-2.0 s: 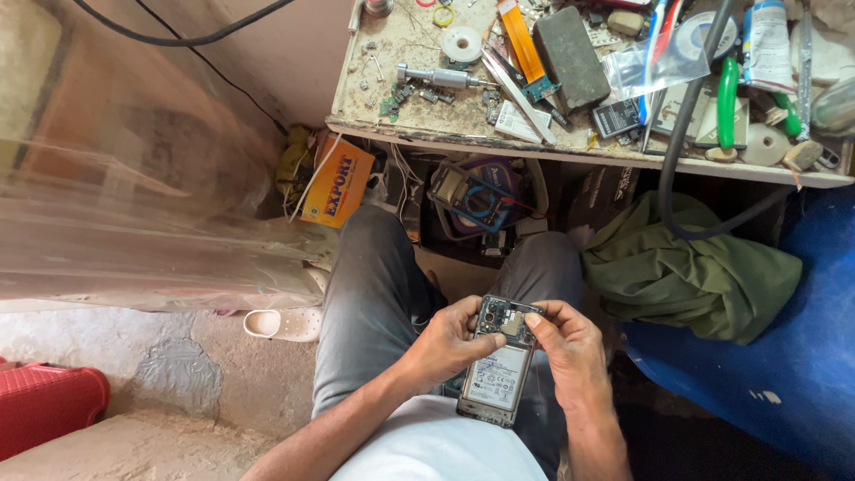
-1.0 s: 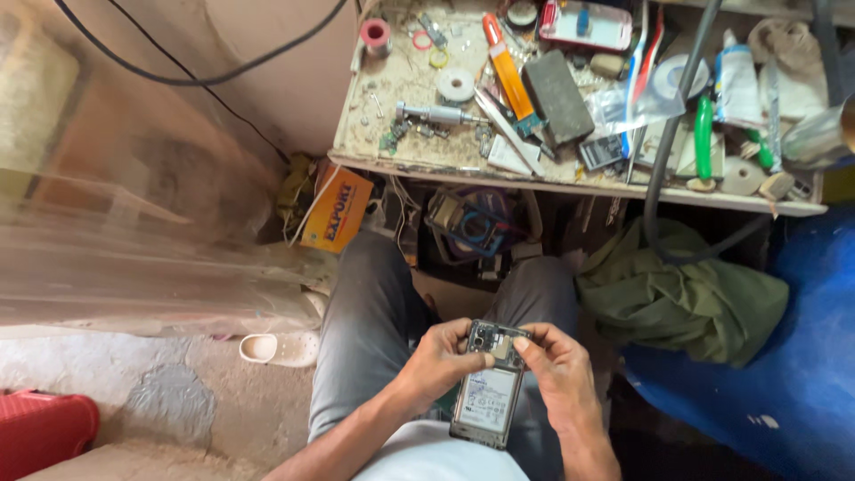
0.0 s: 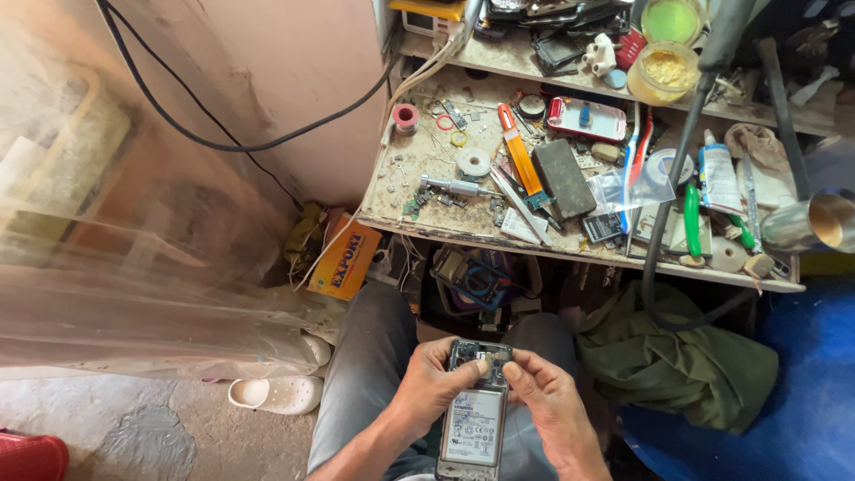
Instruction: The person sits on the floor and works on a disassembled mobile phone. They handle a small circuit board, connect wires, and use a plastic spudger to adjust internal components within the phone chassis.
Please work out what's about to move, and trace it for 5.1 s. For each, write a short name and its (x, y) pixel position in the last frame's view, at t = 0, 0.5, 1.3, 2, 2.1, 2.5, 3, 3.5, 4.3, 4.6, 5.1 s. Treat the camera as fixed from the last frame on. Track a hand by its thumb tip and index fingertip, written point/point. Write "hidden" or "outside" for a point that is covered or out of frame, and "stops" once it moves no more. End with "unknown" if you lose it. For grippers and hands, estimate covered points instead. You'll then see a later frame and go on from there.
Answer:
opened smartphone with exposed battery: (474, 412) (451, 386) (439, 365) (420, 362) (424, 361) (432, 358) (443, 362) (453, 377) (469, 398) stops
orange flex cable with small circuit board: (525, 168) (525, 168) (525, 168) (531, 170) (531, 171) (541, 161) (506, 372) (484, 390) (535, 372) (475, 416) (474, 400)
left hand: (485, 364)/(487, 363) (456, 334)/(456, 336) (438, 314)/(441, 314) (410, 314)/(414, 313) (416, 314)/(420, 314) (427, 310)/(428, 313) (419, 325)/(416, 324) (422, 342)/(429, 322) (430, 375)/(440, 354) (428, 366)/(445, 367) (441, 393)/(448, 373)
right hand: (511, 367)/(497, 358) (565, 353)/(557, 339) (541, 367)/(537, 343) (549, 213)/(568, 200) (550, 212)/(569, 199) (553, 204)/(571, 196) (535, 415)/(528, 407) (515, 434)/(524, 434) (586, 419)/(588, 399) (541, 424)/(534, 410) (537, 425)/(525, 410)

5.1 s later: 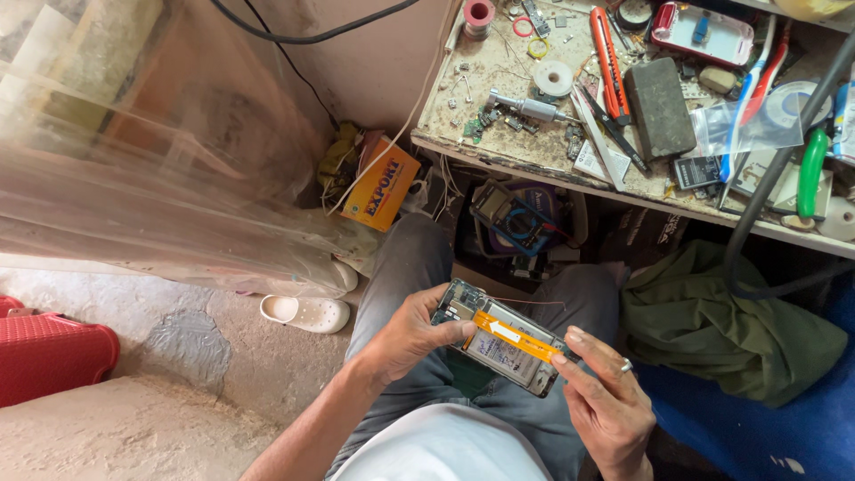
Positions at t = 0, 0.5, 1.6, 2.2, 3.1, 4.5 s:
opened smartphone with exposed battery: (498, 337) (497, 335) (497, 339) (497, 341) (506, 348) (508, 353)
orange flex cable with small circuit board: (517, 338) (514, 343) (513, 346) (510, 348) (517, 353) (517, 356)
left hand: (473, 326)/(481, 309) (470, 325)/(478, 307) (468, 329)/(476, 309) (465, 330)/(473, 311) (475, 340)/(482, 326) (473, 340)/(474, 331)
right hand: (566, 369)/(558, 353) (563, 371)/(551, 358) (564, 372)/(551, 360) (565, 375)/(550, 359) (526, 361)/(534, 344) (528, 365)/(534, 347)

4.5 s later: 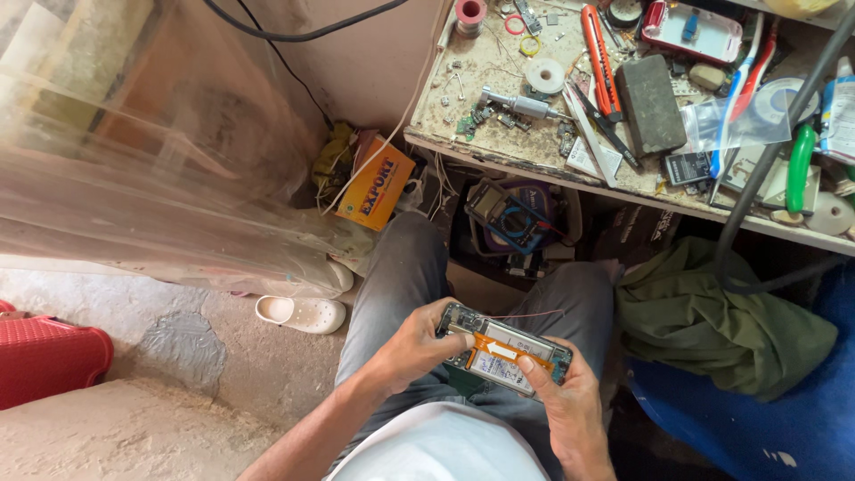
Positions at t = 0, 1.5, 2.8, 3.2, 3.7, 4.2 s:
opened smartphone with exposed battery: (504, 351) (478, 358) (476, 384) stops
orange flex cable with small circuit board: (513, 354) (491, 352) (493, 378) stops
left hand: (469, 339)/(470, 331) (483, 323)/(493, 314) (491, 361)/(494, 343) (492, 360)/(490, 350) (489, 366)/(482, 362) (491, 369)/(480, 367)
right hand: (524, 363)/(530, 345) (525, 359)/(517, 343) (526, 365)/(512, 349) (523, 365)/(508, 349) (517, 368)/(502, 353) (511, 372)/(501, 356)

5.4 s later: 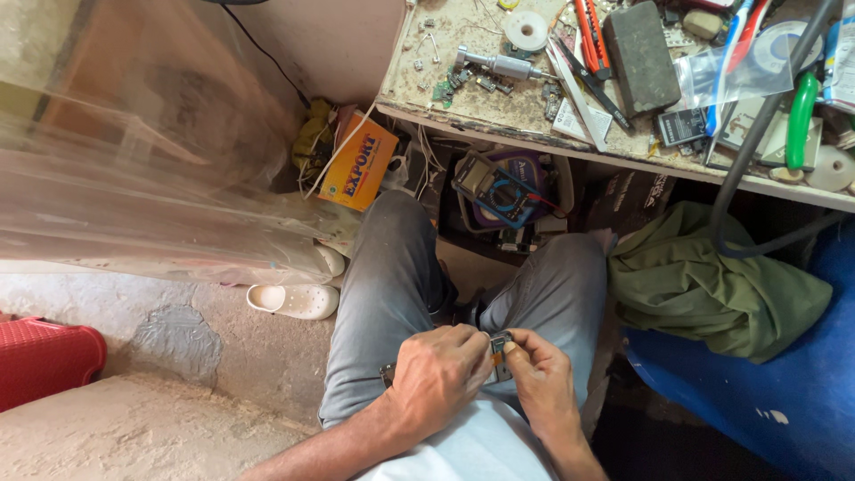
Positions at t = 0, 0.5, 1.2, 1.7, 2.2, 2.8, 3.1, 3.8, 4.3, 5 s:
opened smartphone with exposed battery: (490, 362) (481, 365) (479, 365) (481, 365) (480, 366) (485, 368) (488, 368) (489, 367) (491, 368) (450, 360)
orange flex cable with small circuit board: (497, 358) (490, 358) (489, 360) (490, 360) (485, 362) (488, 364) (489, 364) (491, 362) (493, 362) (463, 353)
left hand: (490, 354)/(479, 352) (484, 349)/(471, 348) (482, 354)/(469, 350) (481, 345)/(469, 350) (478, 348)/(468, 350) (482, 352)/(469, 354) (485, 355)/(470, 355) (486, 354)/(472, 352) (487, 357)/(474, 356) (416, 337)/(432, 336)
right hand: (506, 345)/(494, 338) (503, 348)/(491, 333) (500, 348)/(489, 333) (500, 346)/(489, 334) (499, 351)/(488, 335) (499, 351)/(489, 339) (498, 350)/(489, 340) (499, 349)/(487, 339) (500, 350)/(488, 340) (508, 326)/(494, 309)

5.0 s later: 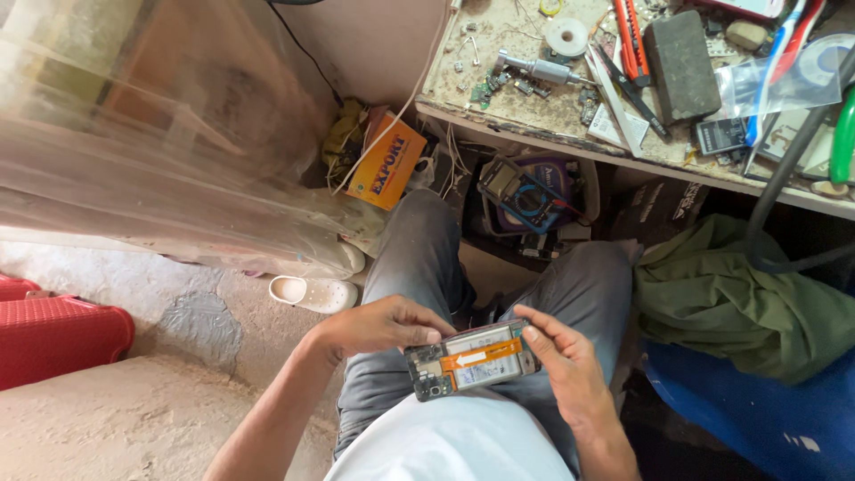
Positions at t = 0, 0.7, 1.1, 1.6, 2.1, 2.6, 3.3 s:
opened smartphone with exposed battery: (470, 361) (476, 354) (476, 355) (473, 354) (471, 354) (524, 294) (519, 337)
orange flex cable with small circuit board: (484, 354) (488, 346) (487, 349) (485, 347) (481, 346) (536, 292) (524, 349)
left hand: (438, 336)/(453, 336) (449, 335)/(463, 335) (470, 327)/(478, 332) (505, 310)/(488, 328) (513, 303)/(495, 323) (471, 293)/(480, 284) (499, 288)/(513, 281)
right hand: (529, 330)/(516, 312) (529, 317)/(518, 297) (528, 321)/(516, 299) (527, 322)/(514, 305) (527, 321)/(515, 304) (594, 303)/(588, 285) (558, 304)/(537, 300)

